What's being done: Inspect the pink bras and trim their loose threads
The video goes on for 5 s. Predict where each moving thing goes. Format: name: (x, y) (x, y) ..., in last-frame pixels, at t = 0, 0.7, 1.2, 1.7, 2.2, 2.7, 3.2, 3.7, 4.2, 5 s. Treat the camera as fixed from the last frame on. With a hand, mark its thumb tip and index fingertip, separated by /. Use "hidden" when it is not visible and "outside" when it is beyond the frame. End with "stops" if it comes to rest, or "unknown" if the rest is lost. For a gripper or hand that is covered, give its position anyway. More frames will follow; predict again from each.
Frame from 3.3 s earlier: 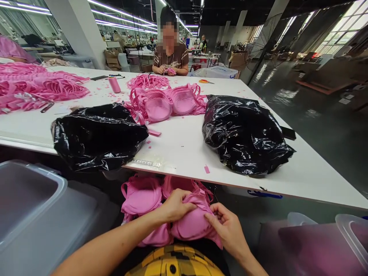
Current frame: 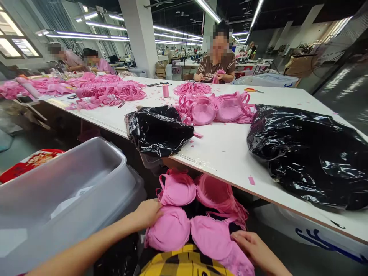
pink bra: (191, 232) (182, 212) (189, 228) stops
oval pink foam pad: hidden hidden hidden hidden (199, 203) (206, 215) (211, 207) (215, 207) (215, 216) (211, 219)
left hand: (161, 210)/(160, 212) (207, 216)/(206, 216) (157, 132)/(155, 129) unknown
right hand: (229, 228)/(232, 243) (284, 164)/(275, 161) unknown

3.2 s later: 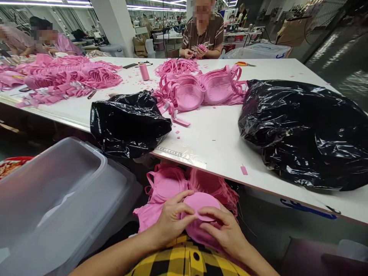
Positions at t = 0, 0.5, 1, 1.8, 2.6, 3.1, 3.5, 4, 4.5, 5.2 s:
pink bra: (188, 184) (188, 184) (188, 184) (188, 184) (188, 182) (189, 187) (188, 187) (182, 190) (185, 189) (185, 194)
oval pink foam pad: (201, 206) (205, 206) (207, 216) (203, 219) hidden hidden hidden hidden hidden hidden
left hand: (193, 214)/(195, 215) (201, 213)/(198, 215) (201, 218)/(204, 219) (204, 220)/(204, 226) unknown
right hand: (202, 226)/(198, 214) (205, 210)/(206, 200) (204, 220)/(198, 214) (207, 226)/(200, 226) (237, 190)/(232, 188) (234, 193)/(225, 192) (229, 202)/(218, 199) (225, 200)/(219, 199) (223, 204)/(217, 202) (227, 210)/(219, 206)

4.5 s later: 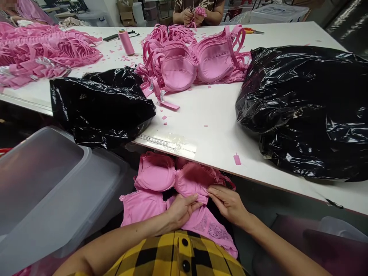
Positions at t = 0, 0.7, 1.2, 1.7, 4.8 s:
pink bra: (175, 179) (175, 183) (175, 185) (172, 187) (173, 188)
left hand: (201, 195)/(197, 196) (199, 192)/(203, 198) (205, 198)/(210, 203) (189, 206)/(186, 199) (202, 204)/(202, 203)

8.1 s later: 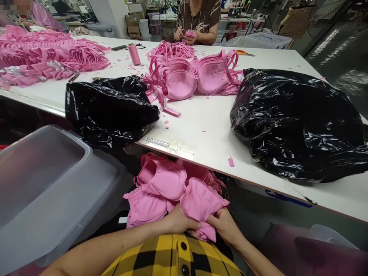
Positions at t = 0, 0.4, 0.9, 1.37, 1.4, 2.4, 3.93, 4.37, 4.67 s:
pink bra: (184, 193) (182, 190) (184, 190) (187, 203) (186, 204) (162, 210) (168, 208) (159, 212) (159, 212)
left hand: (206, 230)/(201, 218) (200, 208)/(193, 214) (198, 205)/(193, 201) (185, 223)/(182, 231) (180, 218)/(181, 221) (134, 200)/(134, 192) (168, 193)/(176, 183) (165, 179)/(171, 179) (195, 239)/(196, 193)
right hand: (202, 216)/(197, 211) (208, 214)/(204, 214) (203, 214)/(198, 211) (210, 207)/(206, 206) (210, 207)/(206, 203) (199, 202)/(200, 206) unknown

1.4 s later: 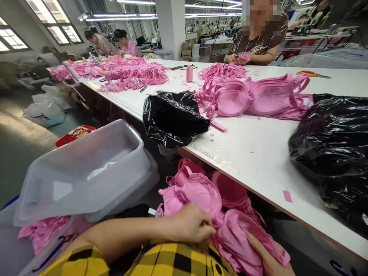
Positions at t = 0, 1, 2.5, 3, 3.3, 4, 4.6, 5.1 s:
pink bra: (221, 219) (198, 213) (200, 215) (196, 213) stops
oval pink foam pad: hidden hidden hidden hidden (260, 235) (215, 210) stops
left hand: (215, 229)/(214, 233) (174, 193)/(173, 187) (200, 200)/(209, 193) (204, 185)/(208, 187) (235, 257)/(238, 210) (214, 224)/(211, 213) (216, 229)/(211, 208) (210, 227)/(209, 208)
right hand: (247, 234)/(240, 229) (235, 223)/(234, 229) unknown

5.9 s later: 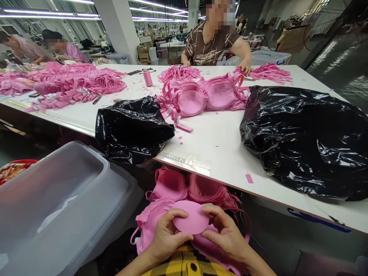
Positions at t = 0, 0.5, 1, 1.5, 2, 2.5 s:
oval pink foam pad: (191, 218) (194, 211) (194, 214) (194, 217) (195, 215) (188, 222)
left hand: (192, 238)/(185, 217) (186, 213)/(187, 215) (190, 216)/(194, 212) (191, 219)/(192, 211) (197, 232)/(193, 204) (188, 226)/(190, 216)
right hand: (202, 234)/(199, 213) (205, 207)/(200, 214) (209, 207)/(197, 202) (203, 226)/(199, 224) (197, 212)/(199, 201) (190, 224)/(185, 222)

